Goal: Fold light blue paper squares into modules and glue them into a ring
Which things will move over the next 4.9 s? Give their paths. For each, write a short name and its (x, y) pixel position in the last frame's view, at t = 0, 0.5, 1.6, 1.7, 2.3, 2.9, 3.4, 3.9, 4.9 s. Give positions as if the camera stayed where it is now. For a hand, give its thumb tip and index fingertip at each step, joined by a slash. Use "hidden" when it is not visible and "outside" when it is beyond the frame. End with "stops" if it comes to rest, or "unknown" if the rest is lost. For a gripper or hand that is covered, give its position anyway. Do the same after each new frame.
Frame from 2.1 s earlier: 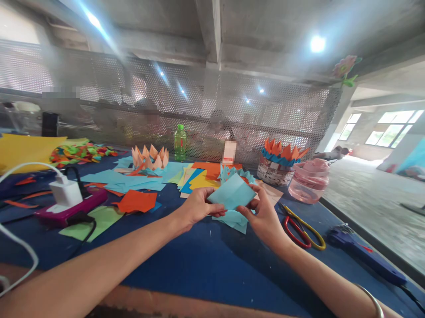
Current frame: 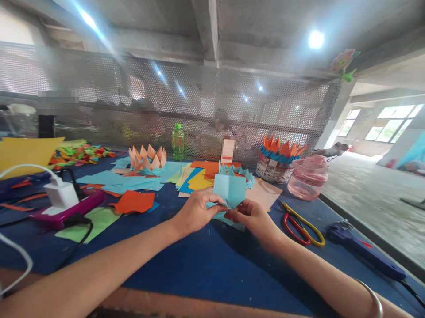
left hand: (228, 207)/(229, 209) (227, 210)/(228, 211) (223, 204)/(221, 204) (222, 204)/(221, 204) (226, 206)/(224, 207) (225, 204)/(223, 195) (227, 198)/(215, 177) (229, 200)/(224, 206) (231, 208)/(228, 210)
right hand: (228, 210)/(228, 209) (229, 209)/(231, 207) (224, 212)/(228, 208) (223, 211)/(227, 213) (225, 211)/(227, 221) stops

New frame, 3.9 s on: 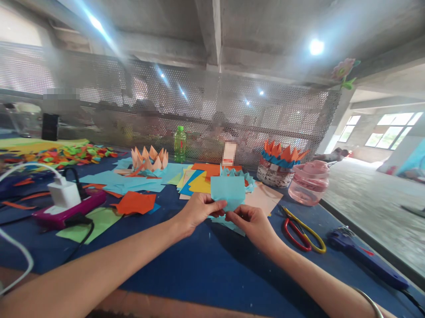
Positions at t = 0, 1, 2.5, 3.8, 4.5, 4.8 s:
left hand: (230, 203)/(226, 210) (232, 211)/(229, 214) (225, 194)/(227, 211) (233, 219)/(228, 221) (233, 211)/(228, 216) (227, 202)/(222, 181)
right hand: (227, 213)/(229, 222) (227, 214)/(228, 224) (227, 216)/(229, 226) (236, 205)/(245, 190) stops

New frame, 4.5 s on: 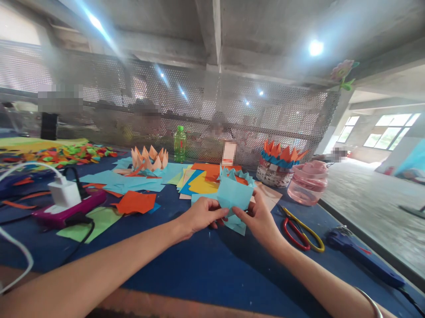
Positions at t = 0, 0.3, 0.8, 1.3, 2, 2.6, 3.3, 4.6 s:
light blue folded paper square: (234, 194) (234, 194) (229, 190) stops
left hand: (233, 210)/(228, 216) (227, 201)/(222, 180) (227, 204)/(224, 205) (232, 211)/(232, 214) (230, 211)/(229, 213) (230, 211)/(227, 212) (229, 211)/(227, 212) (227, 204)/(221, 206)
right hand: (234, 207)/(241, 191) (235, 206)/(241, 190) (235, 203)/(233, 203) (232, 206)/(230, 218) (230, 212)/(229, 222) (229, 214)/(228, 223) (226, 215)/(229, 224) (228, 212)/(230, 219)

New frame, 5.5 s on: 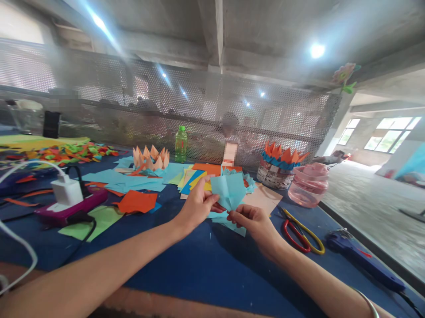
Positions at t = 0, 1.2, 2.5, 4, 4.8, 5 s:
light blue folded paper square: (229, 190) (229, 190) (228, 200) stops
left hand: (225, 195)/(218, 179) (233, 205)/(236, 211) (226, 198)/(225, 197) (232, 211)/(229, 206) stops
right hand: (230, 211)/(232, 221) (229, 213)/(231, 224) (235, 214)/(232, 212) (233, 214)/(234, 209) (233, 211)/(235, 208) (233, 211)/(241, 200)

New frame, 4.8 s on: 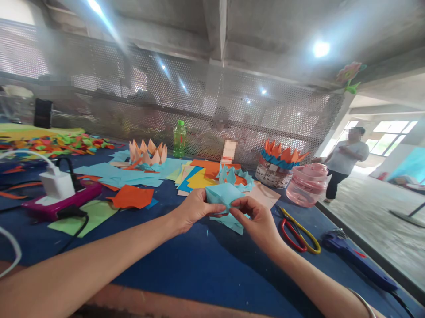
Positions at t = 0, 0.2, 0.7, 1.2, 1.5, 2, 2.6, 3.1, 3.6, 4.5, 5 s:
left hand: (230, 209)/(228, 203) (230, 208)/(228, 202) (230, 208)/(228, 202) (231, 215)/(230, 209) (229, 215)/(227, 212) (229, 215)/(225, 205) (227, 215)/(224, 202) (222, 211)/(220, 202) (224, 200)/(220, 193) (226, 205)/(224, 203) (228, 209)/(228, 206)
right hand: (231, 209)/(233, 206) (231, 209)/(240, 198) (231, 208)/(237, 193) (230, 210)/(237, 193) (229, 211)/(236, 194) (228, 211)/(235, 195) (230, 211)/(237, 201) (230, 210)/(235, 198) (230, 211)/(235, 198) (233, 216)/(226, 210) (229, 214)/(228, 214)

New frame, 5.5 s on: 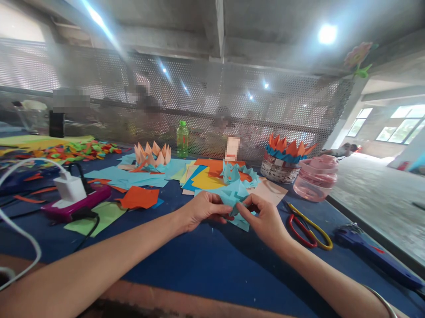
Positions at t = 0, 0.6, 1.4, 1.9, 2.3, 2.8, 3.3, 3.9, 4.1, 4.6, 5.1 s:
left hand: (236, 210)/(234, 210) (237, 207)/(235, 210) (238, 213)/(235, 217) (236, 211)/(232, 215) (236, 211)/(231, 216) (238, 214)/(233, 219) (235, 204)/(229, 207) (239, 209)/(231, 213) (239, 212)/(231, 216) stops
right hand: (237, 204)/(242, 212) (235, 204)/(241, 211) (235, 205)/(243, 198) (236, 205)/(243, 192) (241, 201)/(245, 190) (235, 207)/(240, 192) (235, 207)/(240, 192) (236, 205)/(240, 191) (236, 205)/(240, 191) (244, 198)/(240, 188) (235, 204)/(235, 206)

